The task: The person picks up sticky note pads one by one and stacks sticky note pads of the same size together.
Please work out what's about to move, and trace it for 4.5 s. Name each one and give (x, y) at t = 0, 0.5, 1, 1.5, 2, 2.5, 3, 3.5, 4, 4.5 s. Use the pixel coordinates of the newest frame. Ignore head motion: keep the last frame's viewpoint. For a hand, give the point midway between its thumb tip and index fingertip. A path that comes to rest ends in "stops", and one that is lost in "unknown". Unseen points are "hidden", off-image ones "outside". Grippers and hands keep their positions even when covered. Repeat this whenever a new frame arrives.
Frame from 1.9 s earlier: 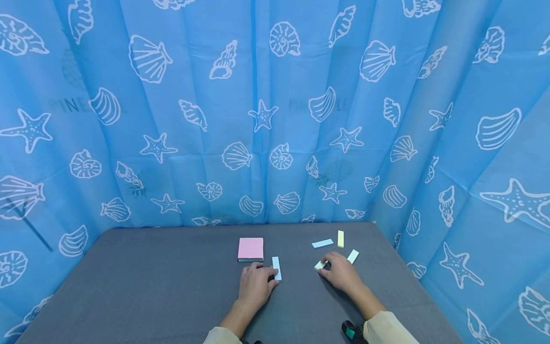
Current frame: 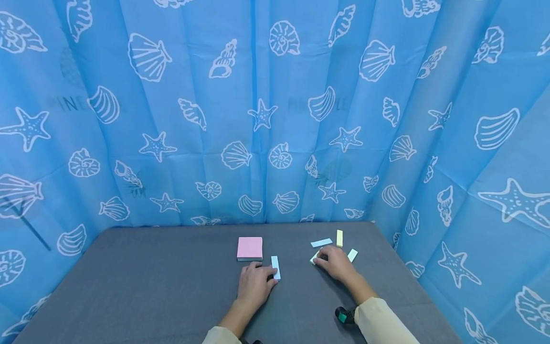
narrow pale green sticky note pad: (316, 256) (317, 257) (318, 256) (318, 254) (314, 254) (298, 251) (285, 251) (280, 252) (276, 259) (276, 262)
right hand: (321, 261) (323, 255) (325, 252) (325, 250) (322, 247) (306, 244) (294, 245) (288, 246) (283, 253) (281, 255)

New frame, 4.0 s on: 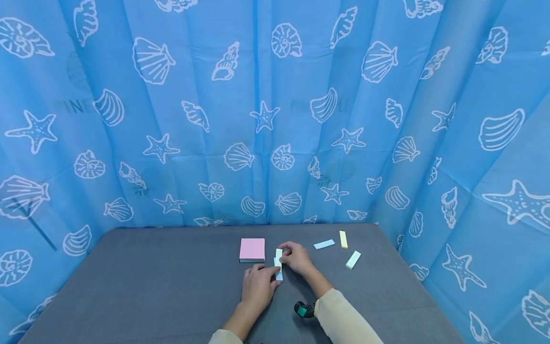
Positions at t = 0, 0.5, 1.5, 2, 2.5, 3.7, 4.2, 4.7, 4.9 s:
right hand: (286, 254) (284, 257) (284, 261) (285, 261) (285, 261) (301, 251) (316, 247) (321, 249) (322, 250)

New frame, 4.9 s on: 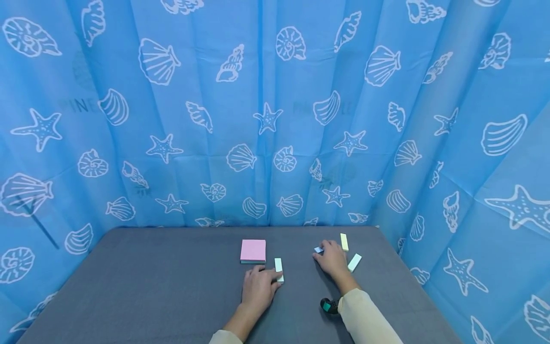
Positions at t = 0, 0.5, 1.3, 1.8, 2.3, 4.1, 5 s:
narrow light blue sticky note pad: (321, 248) (318, 252) (317, 256) (317, 256) (317, 256) (312, 251) (289, 250)
right hand: (323, 252) (321, 255) (320, 259) (320, 260) (319, 257) (318, 246) (296, 246)

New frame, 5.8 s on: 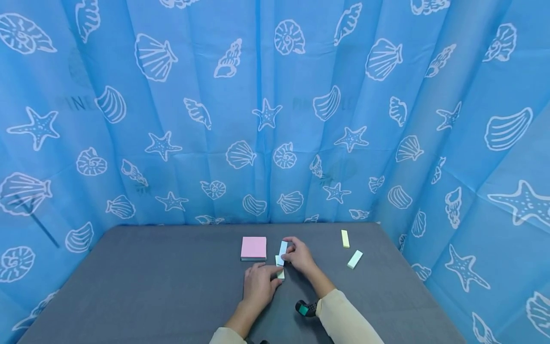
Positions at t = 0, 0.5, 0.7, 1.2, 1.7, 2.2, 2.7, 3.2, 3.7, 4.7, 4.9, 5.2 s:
narrow light blue sticky note pad: (282, 253) (281, 255) (280, 256) (280, 262) stops
right hand: (289, 248) (287, 251) (286, 253) (284, 255) stops

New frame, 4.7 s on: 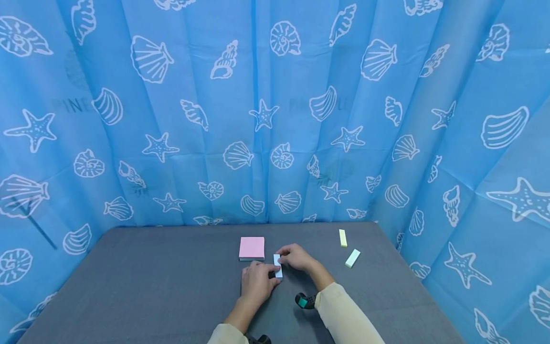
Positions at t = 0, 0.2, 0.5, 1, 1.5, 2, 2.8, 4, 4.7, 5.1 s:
right hand: (282, 259) (282, 259) (283, 259) (284, 257) (291, 259) (306, 265) (341, 268) (356, 262) stops

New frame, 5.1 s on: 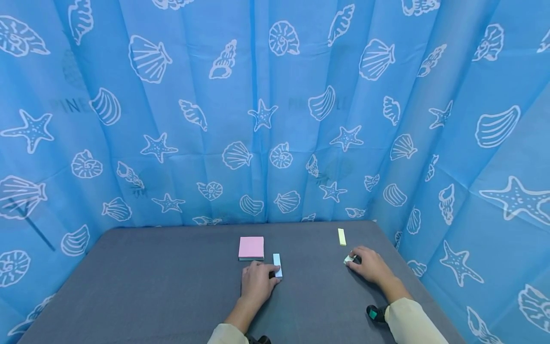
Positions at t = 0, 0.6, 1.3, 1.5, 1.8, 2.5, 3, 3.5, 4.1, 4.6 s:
narrow pale green sticky note pad: (350, 258) (350, 259) (351, 256) (352, 254) (349, 254) (335, 250) (319, 248) (301, 248) (288, 248) (282, 249)
right hand: (353, 262) (355, 259) (359, 254) (359, 253) (357, 252) (340, 245) (324, 244) (307, 243) (294, 244) (288, 245)

